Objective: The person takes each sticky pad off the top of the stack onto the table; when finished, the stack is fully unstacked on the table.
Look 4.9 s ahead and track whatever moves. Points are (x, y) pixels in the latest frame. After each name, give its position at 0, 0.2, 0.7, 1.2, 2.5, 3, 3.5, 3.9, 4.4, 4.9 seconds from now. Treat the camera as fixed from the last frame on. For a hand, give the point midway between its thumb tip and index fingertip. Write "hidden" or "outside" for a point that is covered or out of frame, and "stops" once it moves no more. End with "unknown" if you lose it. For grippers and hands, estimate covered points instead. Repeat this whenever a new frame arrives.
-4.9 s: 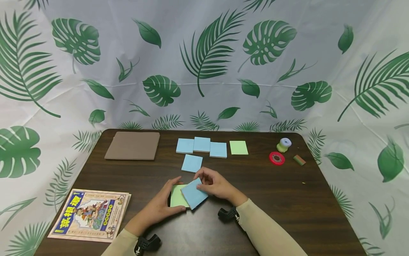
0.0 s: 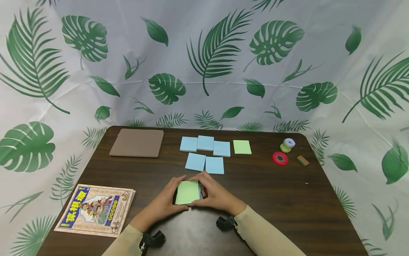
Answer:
green sticky pad: (187, 192) (189, 192) (197, 190) (201, 188) (243, 161) stops
right hand: (191, 192) (194, 192) (201, 190) (205, 186) (244, 159) (244, 159) (228, 162) (198, 187) (195, 192) (200, 191)

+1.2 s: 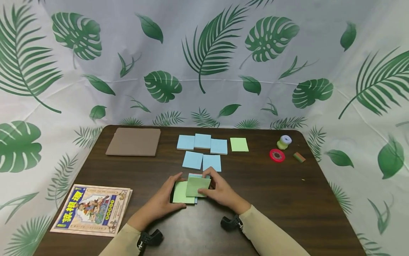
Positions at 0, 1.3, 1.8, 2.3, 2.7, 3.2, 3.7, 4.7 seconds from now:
green sticky pad: (198, 186) (240, 159) stops
green sticky pad: (183, 193) (183, 193) (183, 193) (183, 193) (183, 193) (183, 193) (188, 191) (219, 185)
right hand: (202, 185) (241, 157) (241, 157) (225, 160) (195, 185) (192, 191) (197, 190) (223, 179)

